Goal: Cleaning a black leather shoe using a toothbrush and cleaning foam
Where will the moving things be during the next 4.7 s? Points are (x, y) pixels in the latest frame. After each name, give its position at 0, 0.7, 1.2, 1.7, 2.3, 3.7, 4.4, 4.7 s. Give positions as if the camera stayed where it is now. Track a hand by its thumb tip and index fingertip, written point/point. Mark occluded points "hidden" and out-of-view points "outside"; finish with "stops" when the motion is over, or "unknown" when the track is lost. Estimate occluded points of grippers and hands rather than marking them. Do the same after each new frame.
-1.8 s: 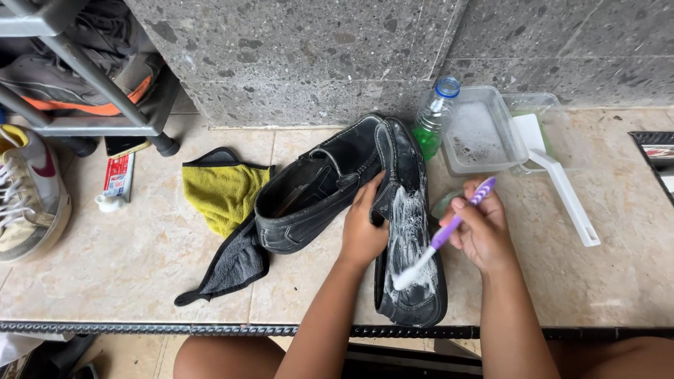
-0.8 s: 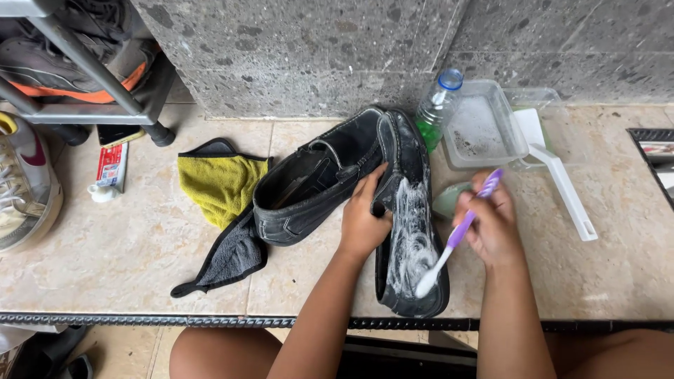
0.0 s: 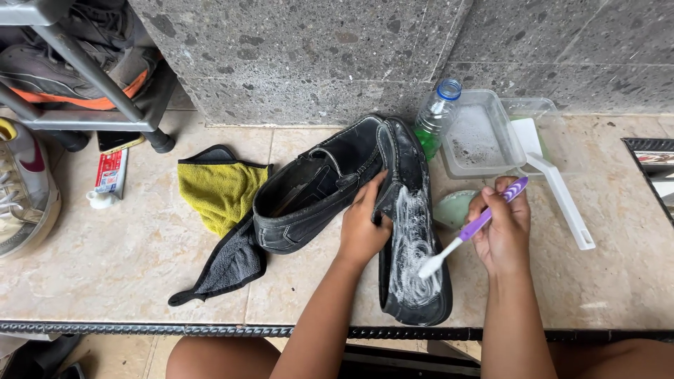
purple and white toothbrush: (473, 226) (540, 151) (517, 162) (529, 172) (505, 174) (525, 209) (533, 209) (533, 209)
right hand: (489, 190)/(501, 188) (563, 152)/(573, 151) (539, 158)/(544, 152) (548, 179)/(560, 179) (537, 168)/(555, 166) (548, 203)/(561, 202) (561, 206)/(574, 208) (561, 206)/(573, 208)

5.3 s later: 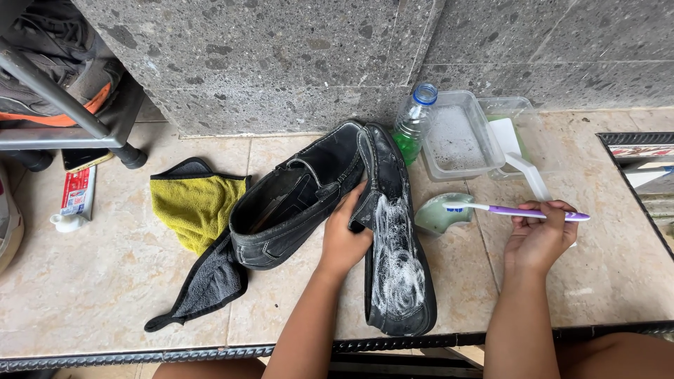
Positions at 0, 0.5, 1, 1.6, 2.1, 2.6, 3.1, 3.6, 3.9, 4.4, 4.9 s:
purple and white toothbrush: (515, 212) (481, 171) (469, 173) (471, 170) (451, 167) (465, 183) (447, 177) (445, 168) (446, 170) (463, 184) (456, 185)
right hand: (542, 206)/(553, 209) (506, 163)/(517, 158) (506, 164)/(509, 160) (502, 161)/(513, 161) (480, 161)/(490, 166) (493, 163)/(500, 167) (471, 161)/(481, 160) (474, 160)/(481, 163) (474, 162)/(483, 164) (492, 163)/(498, 160) (489, 162)/(490, 168)

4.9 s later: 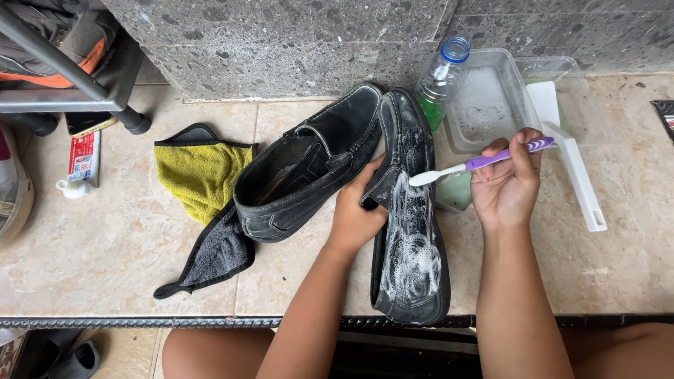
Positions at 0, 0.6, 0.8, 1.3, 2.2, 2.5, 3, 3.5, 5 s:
purple and white toothbrush: (481, 161) (466, 178) (467, 185) (463, 177) (463, 157) (468, 171) (490, 156) (491, 164) (466, 196)
right hand: (522, 136)/(523, 143) (500, 150)/(504, 151) (495, 152)/(501, 151) (494, 149)/(502, 149) (504, 139)/(506, 141) (505, 145)/(506, 144) (530, 140)/(530, 142) (533, 139)/(532, 144) (492, 151)/(488, 150)

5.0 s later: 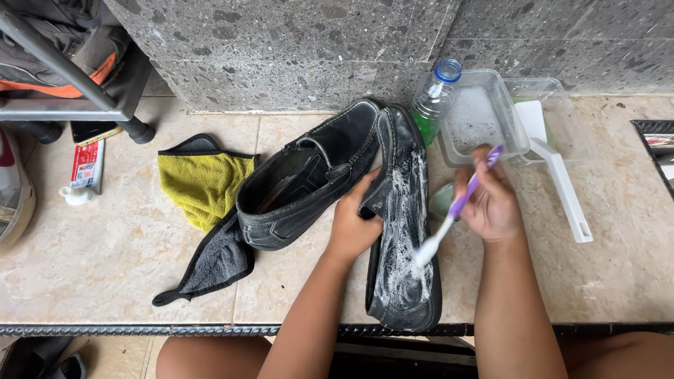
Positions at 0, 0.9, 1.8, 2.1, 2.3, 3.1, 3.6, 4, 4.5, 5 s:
purple and white toothbrush: (459, 205) (443, 204) (431, 244) (434, 247) (431, 240) (433, 237) (427, 232) (440, 238) (435, 239) (454, 231)
right hand: (483, 162)/(479, 162) (470, 175)/(475, 168) (452, 205)/(446, 201) (452, 207)/(448, 204) (451, 202)/(449, 200) (458, 195)/(450, 195) (456, 193)/(448, 193) (459, 199)/(454, 196) (452, 204)/(448, 195) (475, 190)/(468, 190)

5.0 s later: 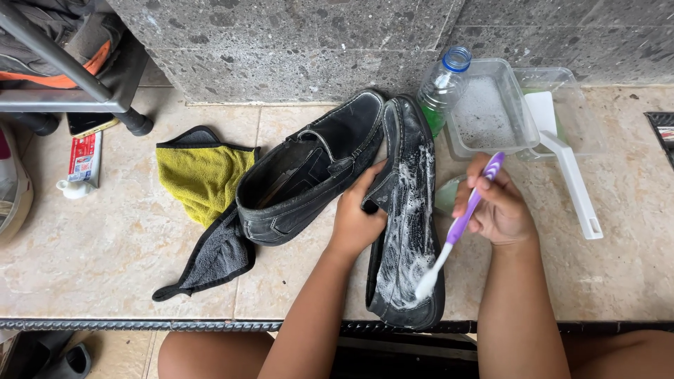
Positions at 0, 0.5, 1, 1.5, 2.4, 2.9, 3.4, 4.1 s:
purple and white toothbrush: (460, 225) (448, 232) (457, 221) (454, 203) (454, 204) (453, 202) (443, 212) (439, 205)
foam-covered black leather loafer: (405, 213) (405, 214) (406, 212) (402, 213) (404, 208) (402, 210) (396, 223) (385, 219)
left hand: (380, 210)/(392, 163) (381, 207)/(392, 161) (383, 206)/(392, 161) (377, 210)/(387, 162) (379, 206)/(389, 159) (376, 206)/(390, 159) (373, 224)/(384, 166) (377, 217)/(368, 163)
right hand: (483, 183)/(475, 183) (467, 193)/(460, 187) (475, 177)/(468, 174) (484, 172)/(479, 171) (477, 167)/(476, 166) (476, 166)/(476, 165) (466, 169)/(464, 166) (463, 160)/(461, 160)

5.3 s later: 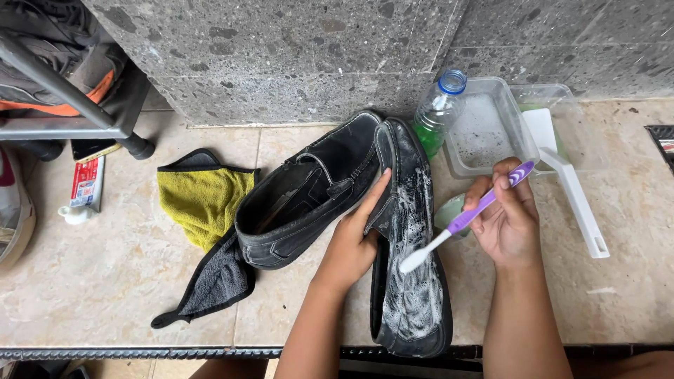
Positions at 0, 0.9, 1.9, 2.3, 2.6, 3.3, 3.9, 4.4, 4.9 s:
purple and white toothbrush: (467, 217) (449, 254) (446, 250) (447, 258) (445, 256) (447, 250) (451, 256) (454, 263) (458, 263)
right hand: (503, 179)/(499, 177) (472, 211)/(471, 207) (463, 211)/(468, 206) (465, 223)/(469, 218) (470, 218)/(470, 214) (466, 211)/(473, 208) (470, 216)/(475, 214) (468, 222)/(471, 218) (472, 222)/(476, 216)

